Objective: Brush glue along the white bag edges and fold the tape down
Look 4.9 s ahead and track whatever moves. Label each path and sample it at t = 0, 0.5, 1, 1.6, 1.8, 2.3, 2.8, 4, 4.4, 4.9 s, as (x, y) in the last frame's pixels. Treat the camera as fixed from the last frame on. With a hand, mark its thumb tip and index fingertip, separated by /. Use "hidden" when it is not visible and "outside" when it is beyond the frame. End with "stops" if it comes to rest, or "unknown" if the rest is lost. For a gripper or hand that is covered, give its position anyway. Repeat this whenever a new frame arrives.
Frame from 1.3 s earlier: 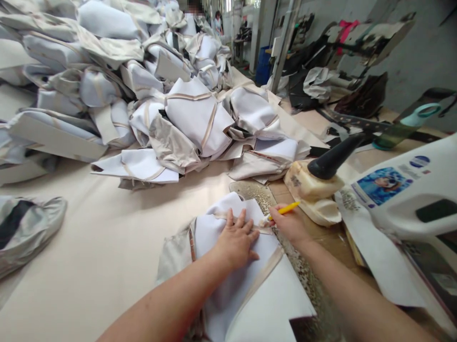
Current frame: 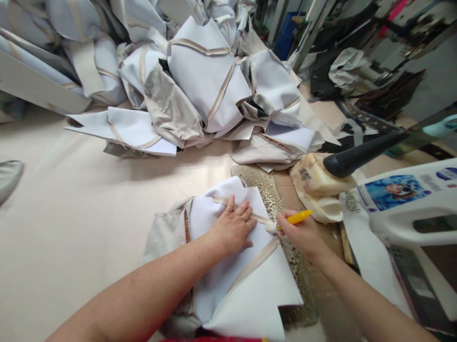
yellow-handled glue brush: (290, 220) (292, 216) (293, 220) (302, 241) (314, 265) (321, 290) (337, 320) hidden (377, 255) (273, 187)
white bag with beige tape and grey lining: (221, 261) (222, 262) (222, 259) (219, 257) (219, 257) (218, 254) (217, 253) outside (232, 271) (224, 264)
left hand: (255, 246)/(257, 221) (256, 245)/(257, 223) (278, 276)/(272, 247) (274, 281)/(272, 250) (273, 281)/(272, 250) (272, 282)/(272, 252) (272, 282)/(272, 252) (209, 197)/(220, 178) (274, 252)/(269, 227) (273, 256)/(266, 232)
right hand: (276, 214)/(281, 227) (277, 211)/(277, 220) (280, 214)/(281, 225) (287, 235)/(289, 247) (296, 254)/(304, 272) (301, 278)/(309, 300) (315, 300)/(321, 323) unknown

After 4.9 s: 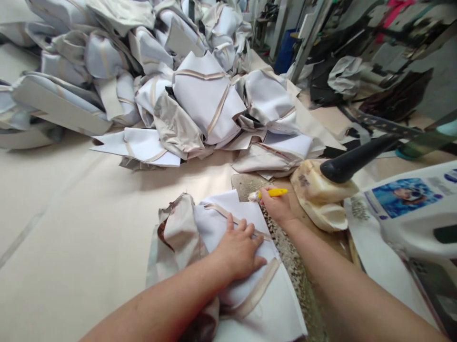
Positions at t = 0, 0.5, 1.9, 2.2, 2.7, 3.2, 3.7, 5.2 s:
yellow-handled glue brush: (269, 194) (269, 197) (278, 210) (292, 234) (305, 260) (317, 283) (331, 332) outside
white bag with beige tape and grey lining: (221, 271) (222, 270) (222, 271) (220, 270) (220, 271) (220, 268) (217, 261) (217, 263)
left hand: (270, 264)/(264, 239) (268, 260)/(259, 240) (268, 260)/(258, 241) (268, 260)/(257, 241) (267, 261)/(258, 241) (267, 262)/(258, 242) (282, 320)/(276, 291) (280, 318)/(278, 288)
right hand: (263, 192)/(263, 200) (263, 198)/(263, 206) (268, 208)/(269, 217) (279, 226)/(282, 237) (289, 250)/(295, 264) (299, 271)/(306, 291) (308, 306)/(317, 331) outside

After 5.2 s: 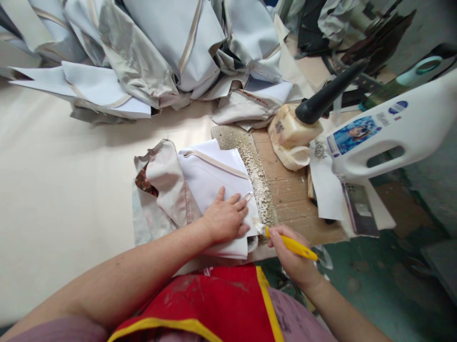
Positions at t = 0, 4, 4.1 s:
yellow-handled glue brush: (287, 243) hidden (346, 157)
white bag with beige tape and grey lining: (198, 201) (204, 190) (207, 191)
white bag with beige tape and grey lining: (89, 92) (200, 191) (202, 193)

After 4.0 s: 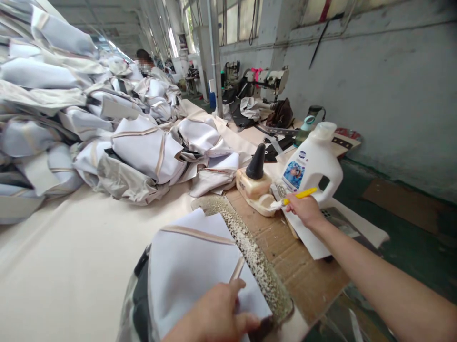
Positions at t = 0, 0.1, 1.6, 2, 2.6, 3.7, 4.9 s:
yellow-handled glue brush: hidden (297, 197) hidden (236, 219) (230, 218) (237, 228) (239, 241)
white bag with beige tape and grey lining: (193, 280) (194, 282) (197, 299) (195, 299) (196, 300) (197, 302) (180, 276)
white bag with beige tape and grey lining: (193, 280) (194, 282) (204, 303) (205, 305) (210, 306) (209, 308) (179, 282)
left hand: (252, 321)/(248, 297) (242, 304)/(246, 283) (228, 290)/(230, 260) (228, 290)/(231, 260) (227, 292)/(229, 262) (227, 292)/(229, 261) (223, 297)/(235, 273)

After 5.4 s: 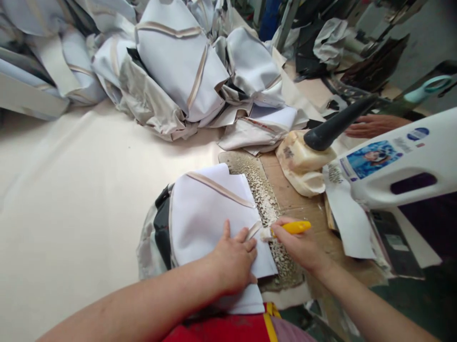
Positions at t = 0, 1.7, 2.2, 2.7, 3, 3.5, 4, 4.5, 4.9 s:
yellow-handled glue brush: (286, 229) (340, 281) (346, 273) (406, 288) (389, 277) (270, 177) (273, 187) (268, 183) (275, 190)
left hand: (260, 282)/(260, 253) (216, 275)/(230, 262) (194, 293)/(209, 282) unknown
right hand: (273, 224)/(274, 234) (322, 264)/(310, 270) (329, 265)/(320, 252) (378, 266)/(361, 253) (360, 254)/(348, 246) (260, 171)/(259, 180) (263, 184)/(266, 193) (259, 180)/(260, 188) (265, 189)/(267, 198)

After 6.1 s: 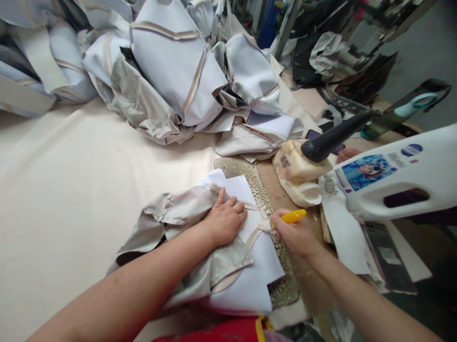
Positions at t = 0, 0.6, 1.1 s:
yellow-handled glue brush: (284, 219) (278, 207) (306, 250)
left hand: (244, 224)/(248, 216) (244, 224)/(249, 216) (257, 252)/(255, 237)
right hand: (271, 213)/(275, 224) (268, 207)/(269, 217) (286, 241)/(285, 252)

